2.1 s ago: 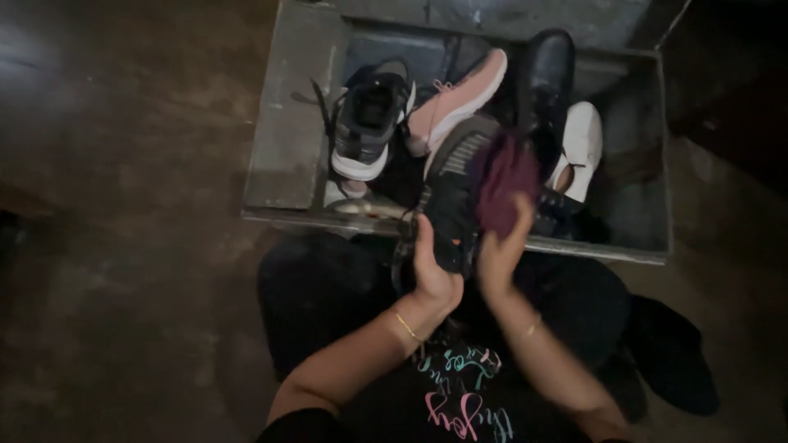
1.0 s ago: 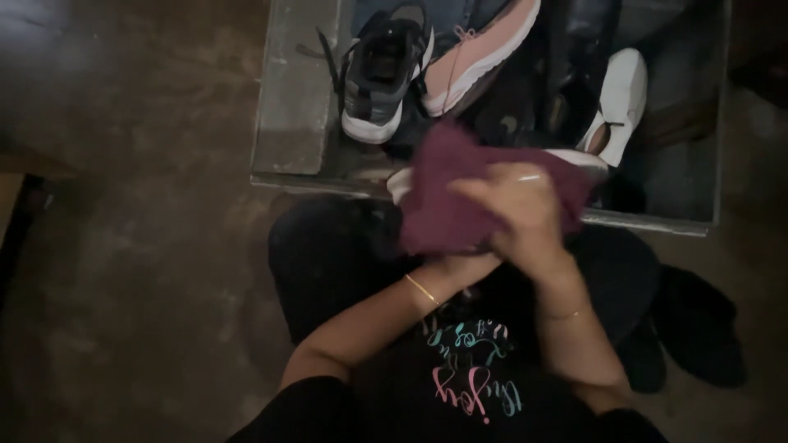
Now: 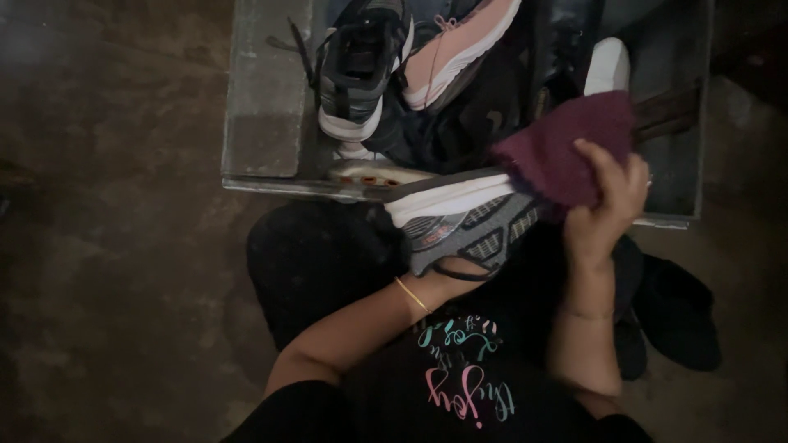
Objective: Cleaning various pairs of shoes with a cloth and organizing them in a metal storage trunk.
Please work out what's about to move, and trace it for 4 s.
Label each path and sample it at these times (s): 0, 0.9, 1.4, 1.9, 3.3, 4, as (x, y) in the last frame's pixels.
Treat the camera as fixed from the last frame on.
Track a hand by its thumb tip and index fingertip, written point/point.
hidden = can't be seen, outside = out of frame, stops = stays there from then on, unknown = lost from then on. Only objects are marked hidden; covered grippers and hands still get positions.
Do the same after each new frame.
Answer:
maroon and navy cloth: (573, 148) (679, 225) outside (723, 242) (574, 219) (594, 241)
grey sneaker with white sole: (474, 224) (524, 207) (716, 315) hidden (688, 345) (688, 345)
grey sneaker with white sole: (361, 68) (361, 68) (361, 68) (361, 68) (523, 157) (534, 184)
left hand: (493, 232)/(492, 214) (551, 236)/(552, 216) (753, 390)/(746, 370) (679, 286)/(687, 275) (409, 151)/(418, 138) (414, 216)/(479, 205)
right hand: (571, 175)/(569, 149) (631, 249)/(679, 228) (740, 381)/(786, 387) (683, 279)/(704, 264) (502, 190)/(490, 149) (582, 247)/(638, 173)

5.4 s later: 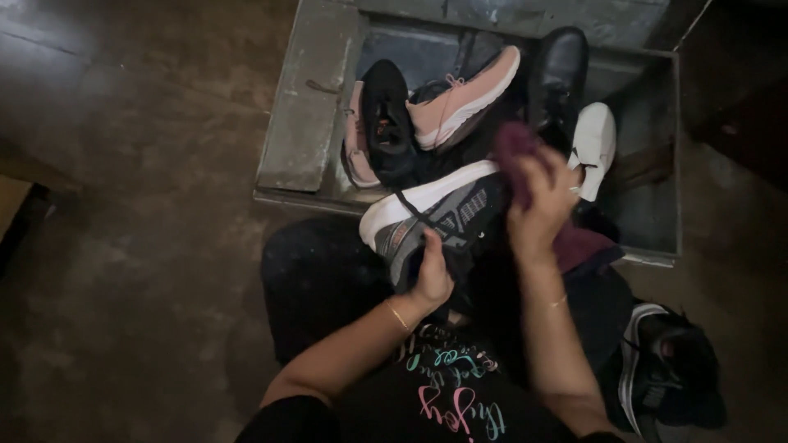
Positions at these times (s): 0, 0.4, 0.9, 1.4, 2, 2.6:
maroon and navy cloth: (548, 203) (535, 226) (536, 234) (539, 211) (558, 225) (580, 258)
grey sneaker with white sole: (443, 221) (440, 225) (438, 219) (433, 223) (440, 204) (592, 198)
left hand: (425, 232)/(456, 216) (432, 234)/(458, 217) (435, 228)/(468, 218) (455, 246)/(475, 241) (444, 216)/(478, 215) (463, 187)/(549, 198)
right hand: (498, 189)/(494, 171) (460, 215)/(447, 193) (466, 224)/(461, 202) (489, 188)/(487, 172) (506, 205)/(512, 185) (577, 277)/(612, 270)

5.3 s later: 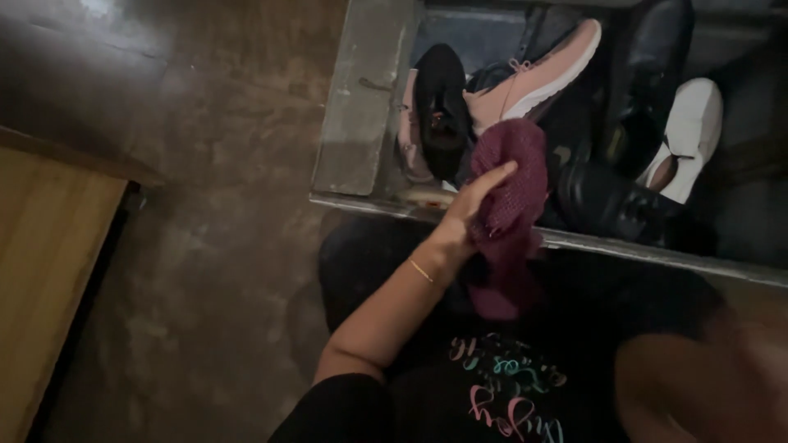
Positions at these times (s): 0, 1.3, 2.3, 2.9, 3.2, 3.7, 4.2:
maroon and navy cloth: (507, 209) (543, 213) (717, 202) (541, 250) (756, 131) (729, 164) outside
black sneaker with orange logo: (442, 113) (432, 111) (542, 119) (636, 176) (554, 194) (544, 223) (553, 197)
left hand: (508, 166)/(532, 167) (410, 124)/(428, 127) (368, 209)/(413, 152) (479, 244)/(563, 224) (526, 252)/(574, 238) (536, 322)/(585, 251) (524, 279)/(578, 271)

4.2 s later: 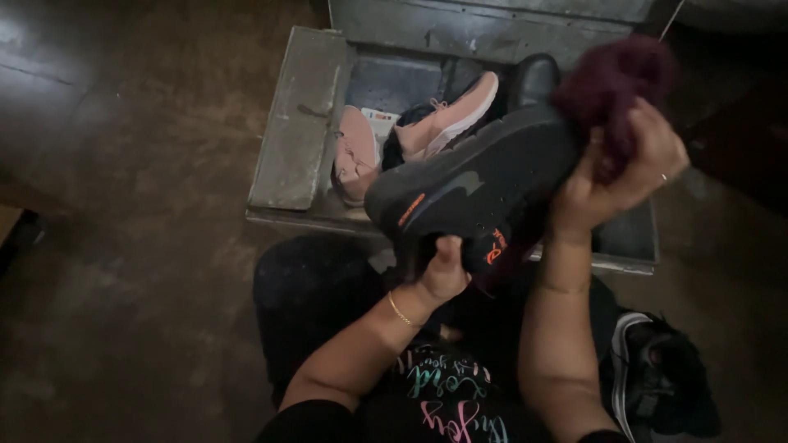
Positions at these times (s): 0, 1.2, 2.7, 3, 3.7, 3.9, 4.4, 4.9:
maroon and navy cloth: (616, 92) (472, 278) (713, 371) (607, 208) (539, 197) (538, 202) (551, 207) (536, 189)
black sneaker with orange logo: (474, 185) (495, 142) hidden hidden hidden hidden hidden hidden
black sneaker with orange logo: (483, 156) (483, 156) (483, 156) (483, 156) (483, 156) (486, 165) (525, 127) (494, 209)
left hand: (457, 246)/(498, 243) (390, 161)/(484, 139) (710, 382)/(727, 352) (594, 212)/(590, 187) (456, 172)/(461, 182) (485, 174)/(485, 180) (491, 166)/(489, 137) (447, 228)/(473, 203)
right hand: (568, 138)/(587, 128) (471, 263)/(497, 243) (632, 341)/(641, 331) (608, 213)/(649, 211) (555, 194)/(571, 167) (552, 194)/(569, 169) (581, 179)/(592, 167) (563, 192)/(555, 169)

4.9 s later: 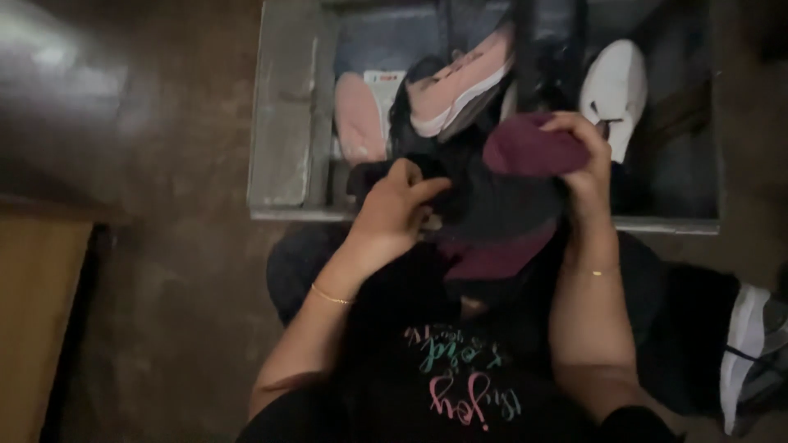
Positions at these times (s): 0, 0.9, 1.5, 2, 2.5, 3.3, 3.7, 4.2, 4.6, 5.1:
maroon and navy cloth: (532, 154) (511, 156) (554, 154) (522, 127) (438, 188) (495, 137) (475, 195) (524, 86) (466, 241) (536, 198)
black sneaker with orange logo: (462, 197) (466, 206) (469, 210) (442, 193) (455, 156) (444, 189) (443, 166) (451, 178) (412, 161) (418, 191)
left hand: (421, 217)/(448, 185) (412, 168)/(426, 180) (447, 230)/(458, 231) (425, 206)/(466, 194) (391, 197)/(434, 183) (398, 198)/(439, 183) (374, 188)/(429, 170) (396, 203)/(442, 182) (335, 180)/(403, 154) (451, 217)/(455, 194)
right hand: (564, 154)/(556, 123) (521, 158)/(527, 136) (540, 167)/(554, 149) (498, 147)/(502, 138) (430, 210)/(434, 199) (470, 155)/(488, 161) (466, 227)/(477, 221) (501, 114)/(533, 99) (468, 269)/(481, 235) (477, 237)/(481, 209)

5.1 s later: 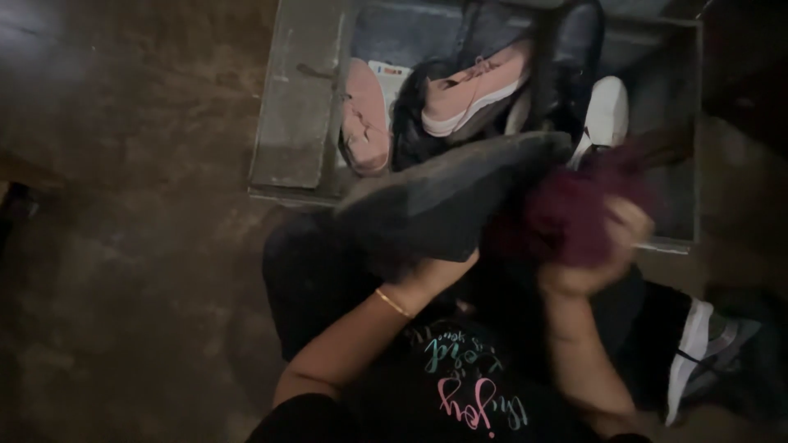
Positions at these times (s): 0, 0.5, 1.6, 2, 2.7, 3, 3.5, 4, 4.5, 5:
maroon and navy cloth: (576, 215) (513, 176) (598, 333) outside (672, 383) (686, 295) (621, 239) (641, 228) (633, 216) (500, 218)
black sneaker with orange logo: (443, 197) (436, 225) (569, 251) (762, 417) (714, 375) (714, 375) (714, 375) (714, 375) hidden hidden
black leather shoe: (582, 208) (582, 208) (582, 208) (582, 208) (582, 208) (582, 208) (582, 208) (542, 213) (476, 189) (421, 173)
left hand: (471, 225)/(479, 203) (464, 233)/(462, 207) (548, 263)/(550, 250) (743, 407)/(751, 394) (671, 378)/(683, 356) (637, 306)/(663, 292) (559, 171)/(561, 163) (561, 209)/(533, 183) (456, 156)/(437, 117) (414, 89)/(401, 80)
right hand: (512, 248)/(517, 221) (498, 188)/(503, 177) (599, 365)/(617, 353) outside (705, 386)/(726, 388) (732, 288)/(758, 289) (696, 170)/(720, 161) (725, 184)/(720, 166) (630, 151)/(642, 136) (460, 252)/(512, 145)

